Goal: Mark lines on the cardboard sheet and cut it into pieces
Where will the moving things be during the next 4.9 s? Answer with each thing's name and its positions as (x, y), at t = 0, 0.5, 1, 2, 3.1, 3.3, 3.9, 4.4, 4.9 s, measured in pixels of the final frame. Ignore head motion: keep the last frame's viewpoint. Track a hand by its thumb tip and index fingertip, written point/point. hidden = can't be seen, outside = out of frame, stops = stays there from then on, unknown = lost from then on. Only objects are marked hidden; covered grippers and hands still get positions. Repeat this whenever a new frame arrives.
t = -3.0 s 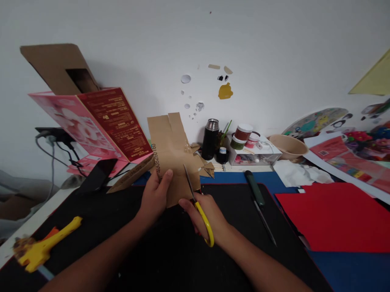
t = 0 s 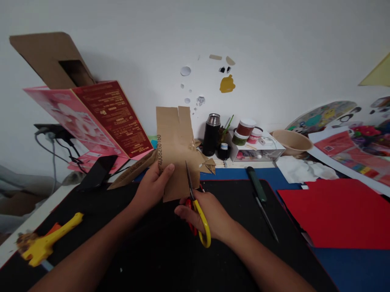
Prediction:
brown cardboard sheet: (177, 152) (179, 155) (178, 155) (178, 156) (169, 157) (168, 157) (166, 156) (162, 153) (163, 154)
scissors with yellow and red handles: (194, 200) (194, 201) (196, 199) (193, 203) (190, 203) (190, 200) (191, 198) (188, 193) (192, 196)
left hand: (176, 163)/(177, 161) (177, 164)/(178, 163) (177, 164)/(178, 161) (175, 166)/(176, 164) (167, 155)/(170, 159) (165, 155)/(168, 157) (161, 154)/(165, 154) stops
right hand: (170, 209)/(181, 209) (173, 206)/(181, 211) (178, 195)/(186, 210) (179, 196)/(178, 210) (171, 210)/(176, 210) (169, 210)/(175, 208) (179, 200)/(175, 204) (177, 197)/(178, 202) (176, 198)/(182, 204)

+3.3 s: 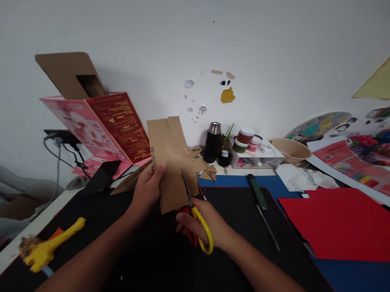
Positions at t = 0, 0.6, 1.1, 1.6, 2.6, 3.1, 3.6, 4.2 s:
scissors with yellow and red handles: (192, 207) (193, 204) (190, 199) (193, 202) (193, 209) stops
left hand: (169, 162)/(171, 163) (166, 160)/(168, 161) (162, 159)/(165, 160) (163, 161)/(166, 160) (169, 162)/(172, 164) (172, 164)/(174, 164) stops
right hand: (172, 216)/(177, 215) (181, 206)/(176, 210) (179, 203)/(180, 208) (179, 203)/(184, 210) (174, 214)/(179, 219) (174, 211)/(180, 220) (175, 212)/(182, 222) (174, 210)/(180, 217)

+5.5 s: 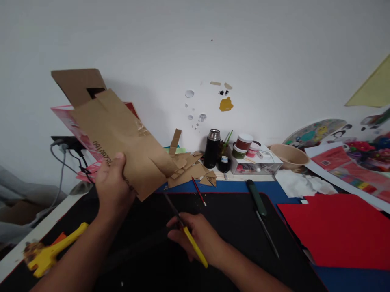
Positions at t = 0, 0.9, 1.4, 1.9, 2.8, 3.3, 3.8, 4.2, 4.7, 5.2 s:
brown cardboard sheet: hidden (177, 174) (180, 179) (180, 179) (155, 158) (162, 161) (172, 168) (171, 168) (176, 173) (177, 174)
scissors with yellow and red handles: (183, 226) (211, 195) (213, 194) (213, 194) (192, 211) (192, 214) (193, 210) (194, 209) stops
right hand: (167, 232)/(168, 227) (192, 195)/(199, 195) (194, 194)/(200, 193) (194, 194)/(200, 194) (183, 214)/(174, 219) (181, 224)/(173, 218) (184, 214)/(180, 223) (183, 211)/(181, 222) (184, 210)/(183, 224) (185, 206)/(185, 220)

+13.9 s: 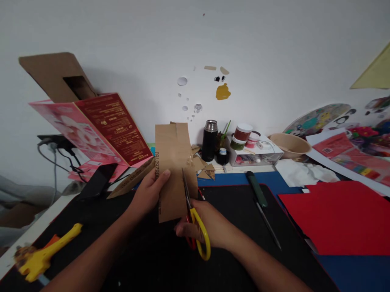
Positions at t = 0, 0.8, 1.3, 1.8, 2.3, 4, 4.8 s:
right hand: (168, 238)/(180, 225) (170, 240)/(179, 223) (172, 210)/(183, 222) (176, 205)/(186, 221) (177, 204)/(185, 219) stops

